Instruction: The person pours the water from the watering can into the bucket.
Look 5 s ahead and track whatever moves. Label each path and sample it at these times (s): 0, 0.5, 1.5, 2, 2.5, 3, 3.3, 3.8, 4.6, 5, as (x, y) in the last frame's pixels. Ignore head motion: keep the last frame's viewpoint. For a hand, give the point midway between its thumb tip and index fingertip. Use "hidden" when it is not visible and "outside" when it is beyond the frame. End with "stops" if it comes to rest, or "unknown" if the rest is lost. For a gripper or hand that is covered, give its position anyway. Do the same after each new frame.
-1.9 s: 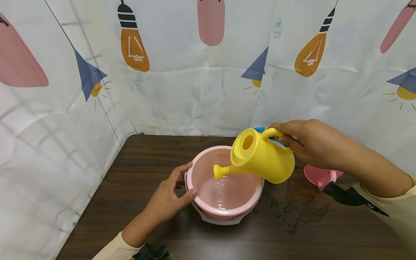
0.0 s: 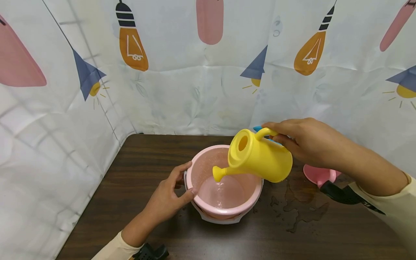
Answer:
yellow watering can: (259, 156) (259, 156) (257, 157) (259, 157) (260, 156) (263, 155) (268, 157) (277, 159) (292, 163) (302, 163)
right hand: (263, 137) (260, 137) (258, 138) (259, 139) (264, 136) (275, 137) (284, 140) (303, 149) (316, 170) (328, 171)

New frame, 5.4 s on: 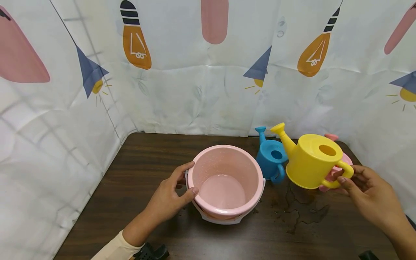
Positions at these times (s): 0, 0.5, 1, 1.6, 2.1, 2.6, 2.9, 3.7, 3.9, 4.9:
yellow watering can: (313, 161) (317, 157) (312, 155) (307, 157) (304, 160) (301, 162) stops
right hand: (338, 176) (337, 175) (327, 173) (315, 174) (309, 178) (307, 181) (306, 182) (325, 189) (332, 188) (328, 185)

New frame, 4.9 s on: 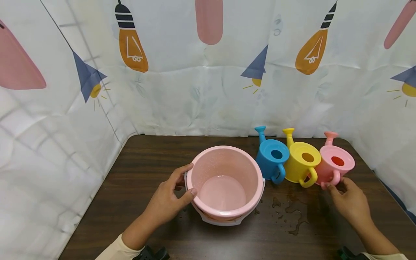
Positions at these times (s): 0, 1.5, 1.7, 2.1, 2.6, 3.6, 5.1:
pink watering can: (333, 165) (342, 160) (347, 159) (355, 155) (359, 153) (333, 154) (294, 163)
right hand: (329, 184) (356, 180) (362, 180) (375, 173) (387, 168) (364, 167) (326, 169)

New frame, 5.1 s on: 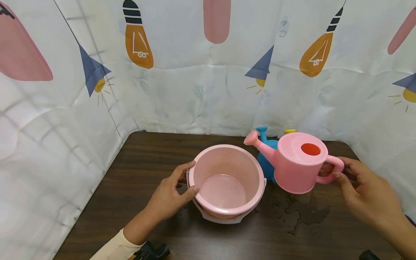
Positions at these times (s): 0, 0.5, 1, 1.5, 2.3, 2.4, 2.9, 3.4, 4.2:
pink watering can: (299, 162) (290, 165) (285, 164) (281, 162) (276, 160) (276, 159) stops
right hand: (328, 170) (319, 169) (315, 165) (309, 159) (297, 152) (297, 152) (289, 148) stops

